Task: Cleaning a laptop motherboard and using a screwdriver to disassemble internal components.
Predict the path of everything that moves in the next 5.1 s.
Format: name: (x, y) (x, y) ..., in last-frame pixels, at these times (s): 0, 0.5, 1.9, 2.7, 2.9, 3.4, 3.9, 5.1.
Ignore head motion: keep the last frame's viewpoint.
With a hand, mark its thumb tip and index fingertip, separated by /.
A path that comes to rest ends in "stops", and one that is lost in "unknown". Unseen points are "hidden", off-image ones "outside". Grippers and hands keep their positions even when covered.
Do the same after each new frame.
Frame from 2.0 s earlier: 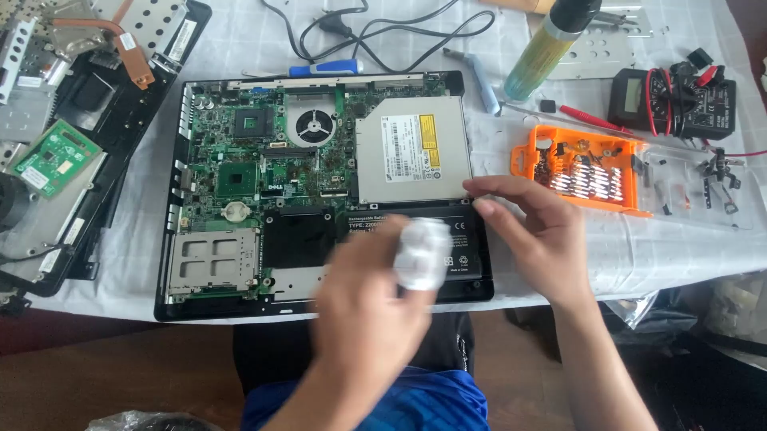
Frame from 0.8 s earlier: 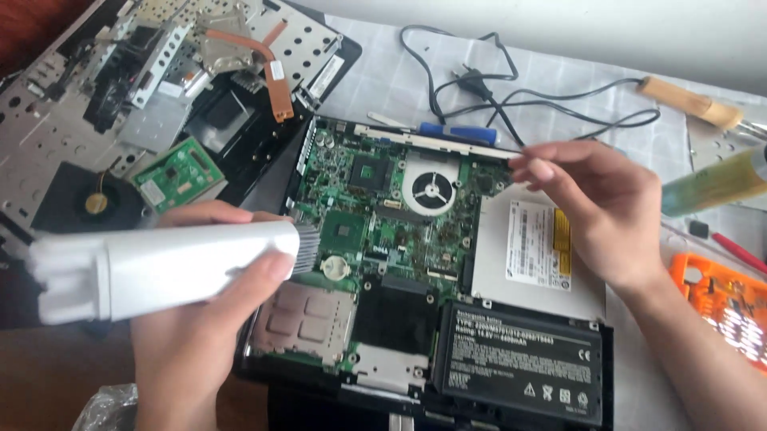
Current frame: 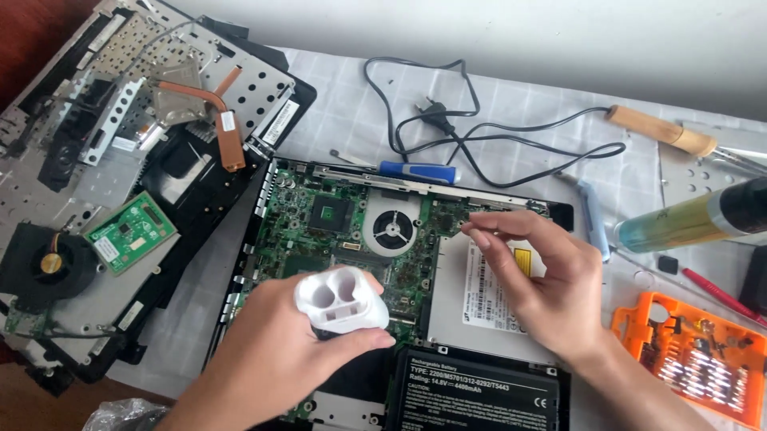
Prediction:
white plastic cleaning brush: (343, 305) (413, 327) (250, 268) (329, 319) (289, 296) (341, 361) (319, 410) outside
left hand: (386, 337)/(376, 306) (432, 330)/(428, 307) (299, 299)/(279, 302) (358, 325)/(341, 318) (320, 307)/(297, 300) (360, 346)/(334, 337) (325, 386)/(317, 385) outside
right hand: (479, 240)/(474, 221) (506, 227)/(502, 210) (508, 223)/(504, 211) (505, 221)/(502, 212) (502, 222)/(501, 211) (498, 228)/(495, 217) (493, 232)/(490, 221) (482, 240)/(479, 230)

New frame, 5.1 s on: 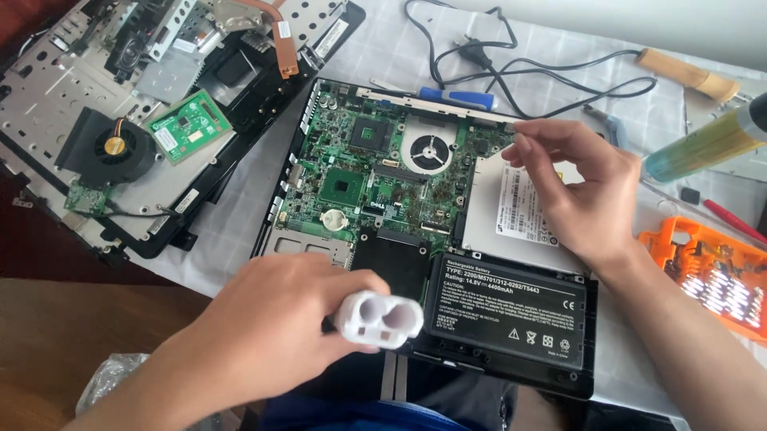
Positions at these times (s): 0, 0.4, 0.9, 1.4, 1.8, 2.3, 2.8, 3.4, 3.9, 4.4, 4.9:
white plastic cleaning brush: (376, 320) (400, 322) (324, 307) (452, 370) (550, 419) (340, 197) (421, 111) (336, 82) (348, 102) (328, 111) (335, 146)
left hand: (379, 349)/(379, 321) (430, 364)/(428, 327) (360, 359)/(370, 315) (506, 408)/(523, 354) (573, 425)/(570, 382) (398, 235)/(390, 197) (443, 163)/(433, 137) (380, 115)/(343, 120) (389, 129)/(362, 124) (376, 136)/(345, 145) (378, 166)/(349, 182)
right hand: (521, 140)/(518, 130) (521, 142)/(519, 133) (518, 149)/(514, 137) (519, 150)/(513, 137) (518, 155)/(513, 141) (517, 144)/(515, 129) (522, 144)/(521, 124) (528, 137)/(525, 118) stops

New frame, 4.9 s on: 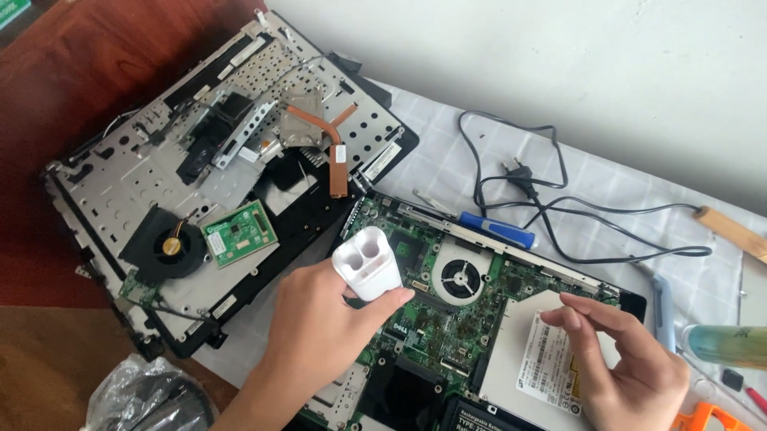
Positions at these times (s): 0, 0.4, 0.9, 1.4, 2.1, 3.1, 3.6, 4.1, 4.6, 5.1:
white plastic cleaning brush: (369, 266) (408, 287) (497, 339) (582, 319) (559, 288) outside (574, 280) (482, 362) (418, 397) (356, 321)
left hand: (407, 296)/(377, 303) (424, 297)/(403, 271) (520, 352)/(500, 333) (585, 349)/(594, 313) (563, 328)/(582, 295) outside (572, 310)/(572, 284) (496, 373)/(506, 354) (454, 415)/(457, 375) (403, 329)/(381, 306)
right hand: (564, 313)/(564, 300) (570, 317)/(568, 297) (642, 297)/(640, 271) (607, 291)/(599, 282) (609, 289)/(598, 289) (728, 278)/(635, 273) (715, 286)/(626, 268) (687, 283)/(614, 275) (675, 282)/(609, 278) (670, 279)/(608, 276)

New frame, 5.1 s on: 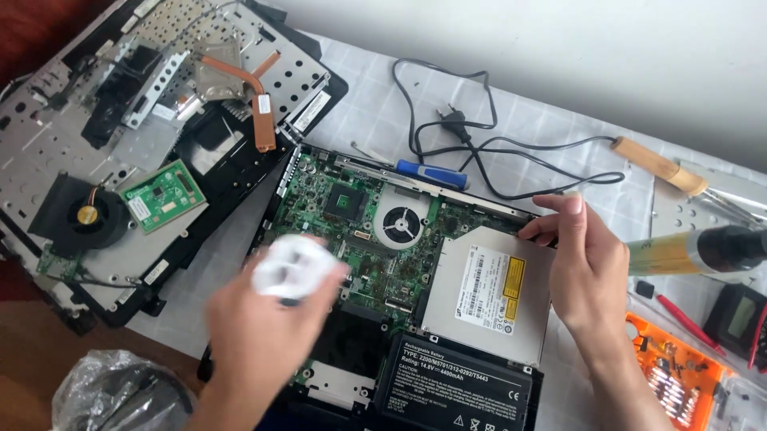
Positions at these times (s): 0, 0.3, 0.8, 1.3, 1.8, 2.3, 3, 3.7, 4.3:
white plastic cleaning brush: (294, 269) (303, 279) (242, 268) (283, 198) (373, 204) (424, 212) (323, 190) (332, 213) (289, 251)
left hand: (342, 272)/(319, 253) (313, 263)/(294, 250) (278, 252)/(258, 251) (320, 203)/(294, 208) (408, 216)/(393, 202) (444, 221)/(438, 205) (332, 186)/(332, 173) (373, 231)/(340, 249) (331, 252)/(297, 272)
right hand: (576, 196)/(532, 206) (571, 190)/(525, 203) (571, 191)/(528, 203) (563, 195)/(526, 205) (565, 200)/(530, 206) (558, 204)/(528, 210) (558, 202)/(529, 212) stops

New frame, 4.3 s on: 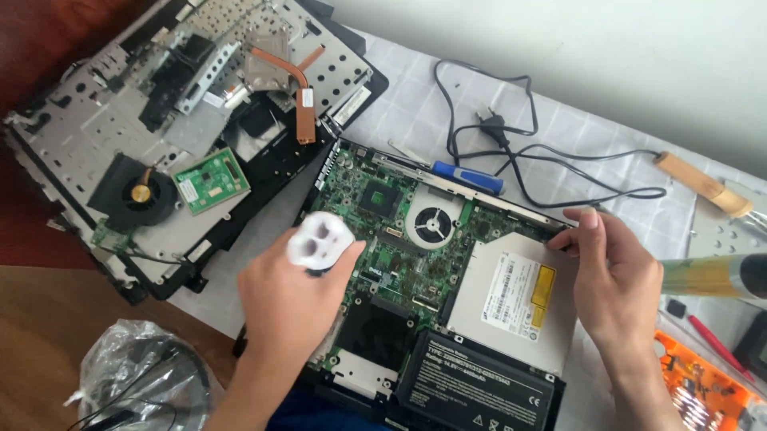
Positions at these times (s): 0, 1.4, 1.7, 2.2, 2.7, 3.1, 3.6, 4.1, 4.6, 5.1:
white plastic cleaning brush: (320, 243) (378, 356) (338, 382) (316, 330) (270, 360) (233, 301) (298, 291) (376, 412) (221, 360) (275, 352)
left hand: (360, 247)/(326, 264) (424, 375)/(405, 346) (370, 363)/(351, 341) (364, 366)/(354, 344) (323, 360)/(305, 335) (289, 308)/(273, 299) (340, 337)/(315, 331) (335, 384)/(349, 362) (257, 402)/(255, 369) (302, 410)/(294, 379)

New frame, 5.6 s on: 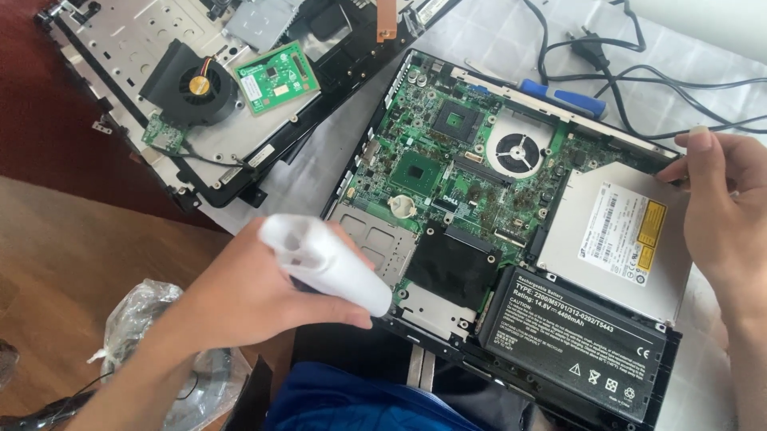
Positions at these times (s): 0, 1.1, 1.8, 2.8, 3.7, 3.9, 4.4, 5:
white plastic cleaning brush: (326, 263) (450, 272) (593, 240) outside outside outside outside hidden
left hand: (366, 327)/(369, 276) (452, 331)/(485, 272) (597, 299)/(586, 242) (424, 159)/(427, 138) (424, 160)/(426, 142) (423, 162)/(428, 143) (419, 161)/(422, 141) (419, 163)/(419, 146)
right hand: (700, 133)/(679, 146) (698, 136)/(668, 170) (604, 292)/(617, 245) outside outside outside outside outside

